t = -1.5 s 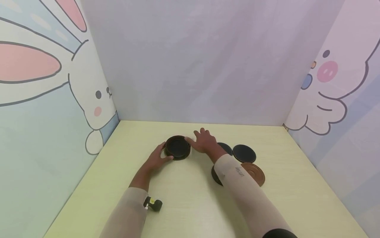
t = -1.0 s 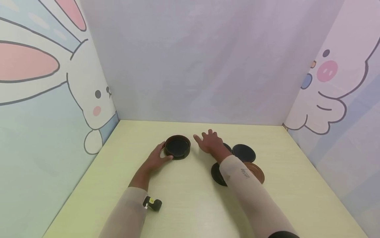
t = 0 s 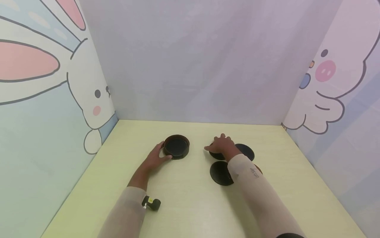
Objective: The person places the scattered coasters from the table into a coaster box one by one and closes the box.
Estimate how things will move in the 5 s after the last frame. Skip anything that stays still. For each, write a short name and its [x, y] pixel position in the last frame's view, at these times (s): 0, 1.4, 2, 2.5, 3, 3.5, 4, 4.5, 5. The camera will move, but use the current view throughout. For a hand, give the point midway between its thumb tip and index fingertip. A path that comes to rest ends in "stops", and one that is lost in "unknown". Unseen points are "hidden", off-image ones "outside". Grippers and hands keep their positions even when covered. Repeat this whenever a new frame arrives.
round black coaster: [220, 151] [219, 151] [219, 151] [218, 149] [216, 146] [209, 142] [202, 141] [196, 140] [188, 141]
right hand: [211, 144] [213, 151] [213, 150] [213, 147] [210, 143] [204, 140] [196, 139] [191, 139] [184, 140]

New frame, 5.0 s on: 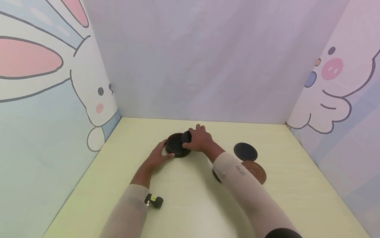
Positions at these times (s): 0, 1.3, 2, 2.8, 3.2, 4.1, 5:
round black coaster: [191, 139] [179, 143] stops
right hand: [186, 138] [173, 141] [173, 142] [174, 143] [178, 141] [192, 139] [203, 147]

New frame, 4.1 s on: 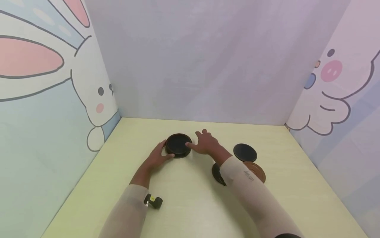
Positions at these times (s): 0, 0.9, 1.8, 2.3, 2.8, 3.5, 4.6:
right hand: [191, 139] [202, 148] [211, 162] [212, 168] [214, 175] [216, 174] [214, 172]

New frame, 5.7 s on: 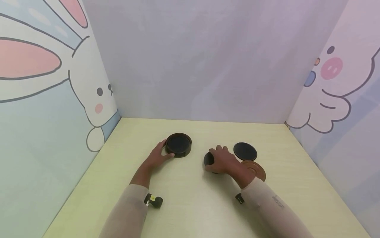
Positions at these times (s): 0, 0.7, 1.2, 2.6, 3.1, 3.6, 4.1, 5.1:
round black coaster: [216, 162] [208, 155] [202, 151] [182, 144] [178, 143] stops
right hand: [209, 160] [201, 152] [196, 149] [179, 142] [173, 142] [172, 142] [172, 142] [175, 138]

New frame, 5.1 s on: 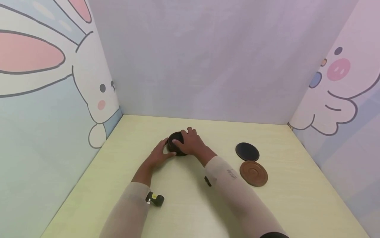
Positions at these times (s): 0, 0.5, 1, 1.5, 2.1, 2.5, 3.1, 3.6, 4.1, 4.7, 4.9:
round black coaster: [247, 152] [247, 152] [247, 152] [247, 152] [247, 152] [247, 152] [247, 152] [247, 152] [246, 151] [243, 144] [240, 143]
right hand: [177, 137] [192, 131] [204, 131] [216, 134] [230, 141] [235, 143] [240, 149] [241, 151] [240, 148] [237, 139] [235, 138]

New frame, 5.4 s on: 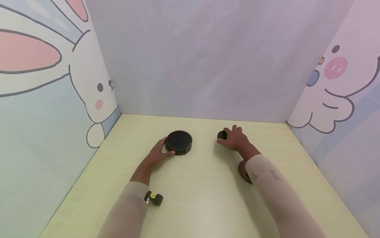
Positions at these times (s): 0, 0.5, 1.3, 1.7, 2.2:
round black coaster: [228, 139] [218, 138] [201, 138] [193, 138] [183, 140]
right hand: [222, 135] [213, 135] [196, 136] [188, 136] [178, 138]

